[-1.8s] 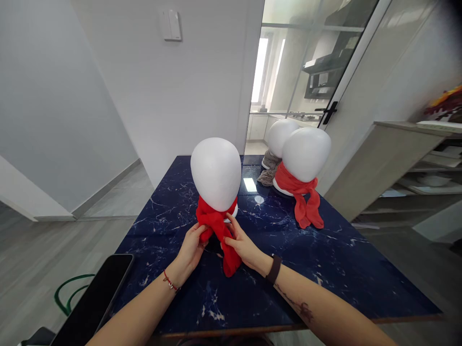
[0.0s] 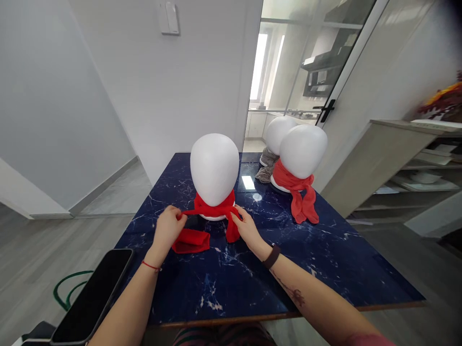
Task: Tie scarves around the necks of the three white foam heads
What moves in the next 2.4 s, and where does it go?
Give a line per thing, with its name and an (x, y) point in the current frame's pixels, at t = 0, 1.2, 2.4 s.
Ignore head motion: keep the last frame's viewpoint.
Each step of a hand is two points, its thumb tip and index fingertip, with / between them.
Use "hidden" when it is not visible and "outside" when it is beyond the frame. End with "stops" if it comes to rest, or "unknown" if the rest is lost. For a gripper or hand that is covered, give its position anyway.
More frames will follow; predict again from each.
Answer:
bright red scarf: (215, 211) (212, 228) (212, 229)
left hand: (186, 215)/(183, 225) (207, 221)/(202, 218) (205, 210)/(204, 197)
right hand: (230, 213)/(227, 209) (221, 233)/(220, 226) unknown

